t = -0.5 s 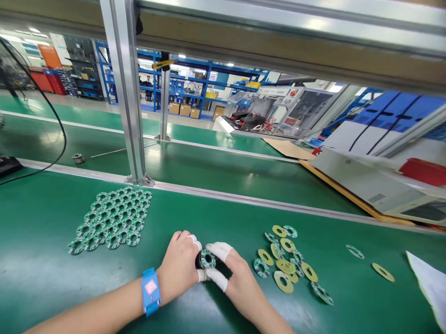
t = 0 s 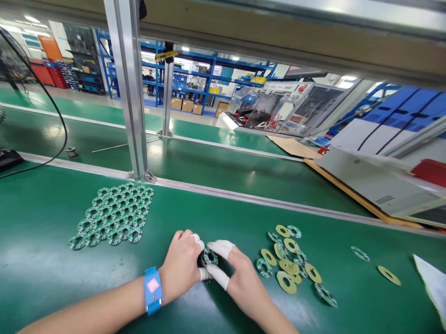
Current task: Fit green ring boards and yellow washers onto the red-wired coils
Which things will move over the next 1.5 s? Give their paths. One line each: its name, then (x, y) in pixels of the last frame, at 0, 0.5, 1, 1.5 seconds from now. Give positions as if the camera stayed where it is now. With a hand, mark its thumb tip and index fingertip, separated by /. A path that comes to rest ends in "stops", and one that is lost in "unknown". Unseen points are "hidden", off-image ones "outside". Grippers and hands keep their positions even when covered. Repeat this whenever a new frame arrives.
left hand: (214, 266)/(202, 259) (213, 267)/(204, 261) (220, 275)/(205, 256) (211, 279)/(209, 282)
right hand: (211, 264)/(205, 248) (214, 264)/(208, 257) (216, 267)/(211, 242) (219, 270)/(209, 250)

